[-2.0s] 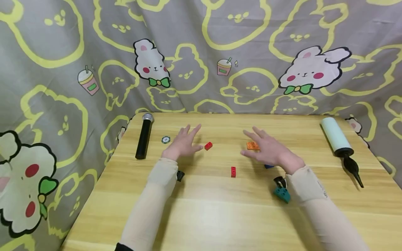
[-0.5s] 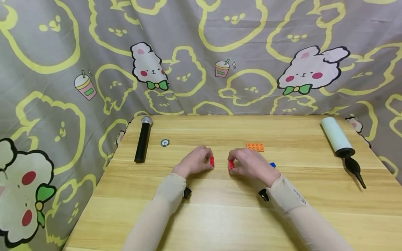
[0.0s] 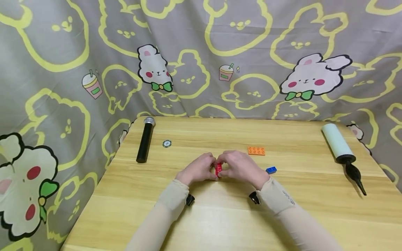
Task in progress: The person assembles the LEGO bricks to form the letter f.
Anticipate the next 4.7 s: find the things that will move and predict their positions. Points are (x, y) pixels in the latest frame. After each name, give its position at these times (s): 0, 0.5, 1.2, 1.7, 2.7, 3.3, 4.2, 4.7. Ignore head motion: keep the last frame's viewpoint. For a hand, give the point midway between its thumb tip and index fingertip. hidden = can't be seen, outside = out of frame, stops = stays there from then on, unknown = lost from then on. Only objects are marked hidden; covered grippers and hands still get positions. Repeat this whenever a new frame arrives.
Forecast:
flat orange LEGO brick: (256, 151) (256, 151) (256, 151) (256, 151) hidden (255, 151) (241, 149) (226, 160)
right hand: (218, 171) (217, 173) (216, 173) (216, 174) (236, 154) (259, 151) (246, 151) (231, 162)

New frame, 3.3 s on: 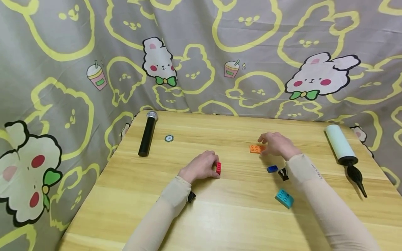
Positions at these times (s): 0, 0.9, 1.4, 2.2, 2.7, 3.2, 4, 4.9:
flat orange LEGO brick: (258, 149) (244, 146) (229, 156) (220, 165) stops
right hand: (261, 149) (248, 148) (233, 159) (224, 167) (222, 168) (223, 168) (223, 169) (265, 156)

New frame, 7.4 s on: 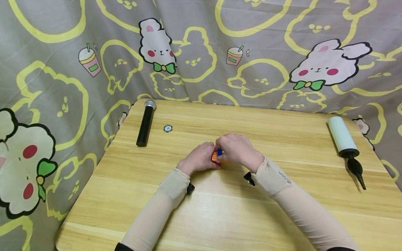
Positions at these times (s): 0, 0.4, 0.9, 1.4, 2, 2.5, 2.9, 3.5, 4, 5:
teal LEGO brick: (284, 190) (284, 190) (284, 190) (284, 190) (284, 190) (284, 190) (284, 189) (269, 164) (235, 151) (222, 152)
right hand: (218, 158) (218, 157) (219, 159) (218, 159) (255, 149) (283, 184) (284, 194) (268, 168) (233, 154) (222, 155)

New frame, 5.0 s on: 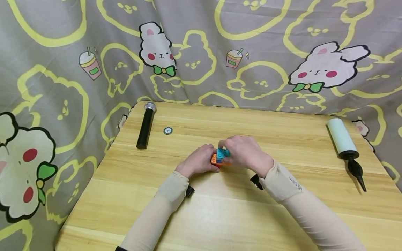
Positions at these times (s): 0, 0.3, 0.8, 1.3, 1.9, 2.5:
small red LEGO brick: (218, 166) (218, 166) (218, 166) (219, 167) (224, 169) (226, 169)
small blue LEGO brick: (219, 160) (219, 160) (219, 160) (220, 157) (222, 154) (225, 154)
left hand: (220, 166) (219, 166) (219, 166) (220, 166) (225, 170) (224, 159)

